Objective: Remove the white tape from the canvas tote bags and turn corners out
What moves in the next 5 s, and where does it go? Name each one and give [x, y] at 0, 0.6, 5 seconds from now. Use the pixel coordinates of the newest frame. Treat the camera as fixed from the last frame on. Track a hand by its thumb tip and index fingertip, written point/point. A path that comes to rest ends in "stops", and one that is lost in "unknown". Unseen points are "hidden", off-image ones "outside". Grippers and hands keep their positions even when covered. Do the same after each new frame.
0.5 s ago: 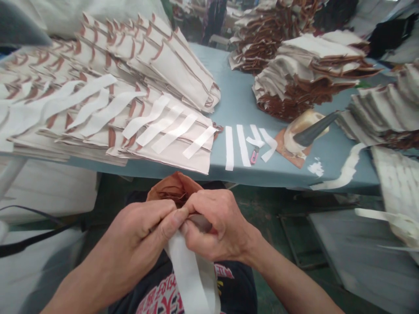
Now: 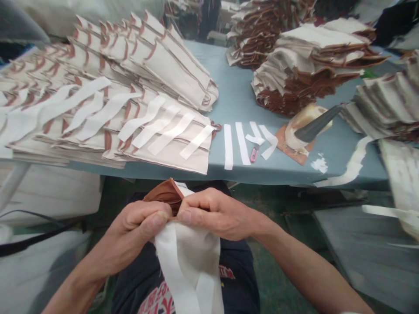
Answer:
white tape strip: [175, 269] [169, 278] hidden
left hand: [167, 213]/[149, 240] [173, 231]/[148, 253] unknown
right hand: [172, 220]/[199, 228] [179, 233]/[205, 246] [184, 99]/[188, 98]

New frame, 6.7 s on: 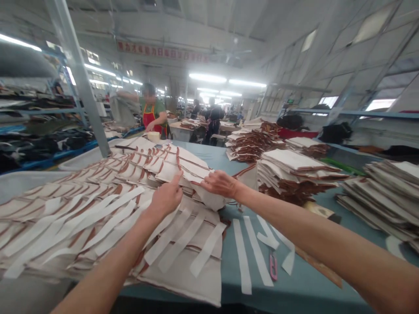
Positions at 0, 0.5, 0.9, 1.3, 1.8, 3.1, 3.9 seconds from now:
cream canvas tote bag with brown lining: [226, 186] [243, 171] [277, 310] outside outside outside outside
left hand: [186, 185]/[183, 175] [184, 175]/[181, 174] [206, 212]/[213, 199] unknown
right hand: [205, 182]/[204, 185] [244, 142]/[250, 144] [265, 223]/[296, 240] outside outside outside outside

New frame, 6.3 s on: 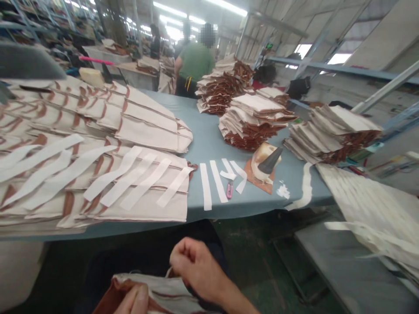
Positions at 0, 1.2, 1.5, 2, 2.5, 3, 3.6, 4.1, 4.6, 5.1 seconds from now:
cream canvas tote bag with brown lining: [154, 295] [147, 307] outside outside outside outside outside outside outside outside
white tape strip: [174, 187] [183, 231] outside outside outside [140, 299] outside outside outside outside
right hand: [169, 254]/[174, 259] [181, 230]/[191, 236] outside/[160, 301] outside outside [136, 299]/[142, 311] outside outside outside outside

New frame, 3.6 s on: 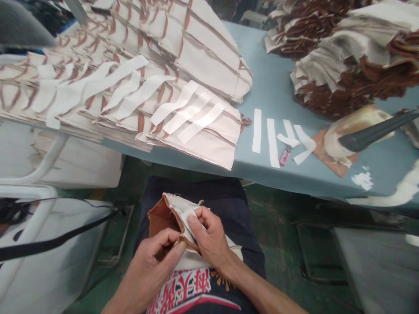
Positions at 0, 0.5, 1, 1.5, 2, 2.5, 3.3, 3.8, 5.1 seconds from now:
cream canvas tote bag with brown lining: [183, 231] [184, 232] [185, 231] [182, 229] [183, 223] [182, 224] [188, 228] [175, 238] [181, 240]
white tape strip: [191, 220] [204, 238] [199, 225] [200, 220] [205, 216] [201, 233] [195, 235] [206, 278] [209, 292]
left hand: [186, 242]/[185, 255] [179, 212]/[179, 234] [183, 211]/[182, 236] [181, 211]/[179, 236] [187, 214]/[187, 231] [190, 221]/[192, 236] [181, 218]/[185, 235] [180, 229]/[192, 252] unknown
right hand: [187, 217]/[190, 228] [201, 228]/[210, 238] [194, 222]/[202, 232] [192, 218]/[201, 229] [185, 213]/[203, 221] [184, 220]/[202, 228] [194, 213]/[198, 220] [186, 248]/[179, 207] [188, 259]/[212, 248]

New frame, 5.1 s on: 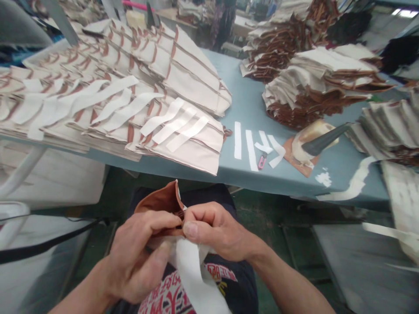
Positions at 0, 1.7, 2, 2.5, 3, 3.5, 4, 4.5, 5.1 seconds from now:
cream canvas tote bag with brown lining: [170, 231] [184, 253] [174, 245] [207, 264] [190, 261] [190, 258] [192, 255] [191, 255] [189, 257]
white tape strip: [195, 277] hidden [136, 268] [140, 271] [144, 274] [150, 277] stops
right hand: [175, 241]/[197, 239] [196, 253]/[209, 227] [202, 216]/[206, 216] [194, 218]/[209, 225] [193, 227]/[209, 220] [195, 219]/[210, 220] [197, 218]/[208, 222] [197, 213]/[208, 217] [193, 215]/[201, 215]

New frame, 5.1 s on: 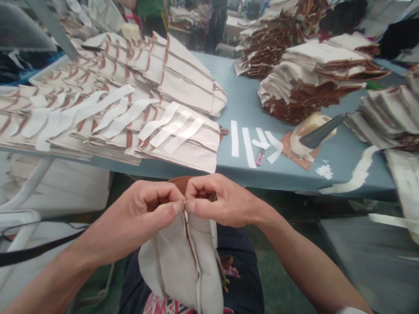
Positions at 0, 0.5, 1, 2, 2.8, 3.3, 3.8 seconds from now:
cream canvas tote bag with brown lining: [183, 249] [193, 247] [188, 240] [181, 250] [181, 252] [178, 253] [178, 250]
white tape strip: [147, 266] [156, 263] [151, 255] [141, 273] hidden hidden hidden
left hand: [183, 207]/[173, 225] [188, 207]/[184, 220] [191, 198]/[182, 212] [185, 209]/[183, 223] [189, 213]/[177, 221] [187, 214]/[179, 225] [188, 221]/[177, 233]
right hand: [187, 210]/[195, 210] [196, 207]/[208, 205] [195, 204]/[198, 201] [194, 213]/[204, 217] [189, 211]/[195, 217] [185, 217]/[197, 220] [185, 220]/[201, 219]

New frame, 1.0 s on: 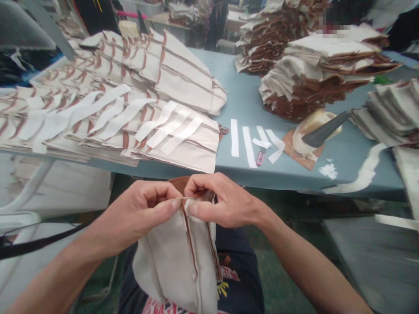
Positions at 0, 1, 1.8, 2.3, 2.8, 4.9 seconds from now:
cream canvas tote bag with brown lining: [180, 249] [173, 258] [174, 260] [170, 262] [170, 259] [175, 251]
white tape strip: [140, 266] [129, 284] hidden hidden hidden hidden
left hand: [184, 204]/[176, 218] [178, 215]/[176, 229] [182, 219]/[170, 227] [180, 220]/[173, 231] [181, 228]/[170, 239] [151, 219]/[168, 219]
right hand: [188, 209]/[192, 206] [188, 219]/[198, 223] [182, 217]/[189, 222] [177, 224]/[190, 227] [177, 227]/[195, 226] [167, 220]/[177, 220]

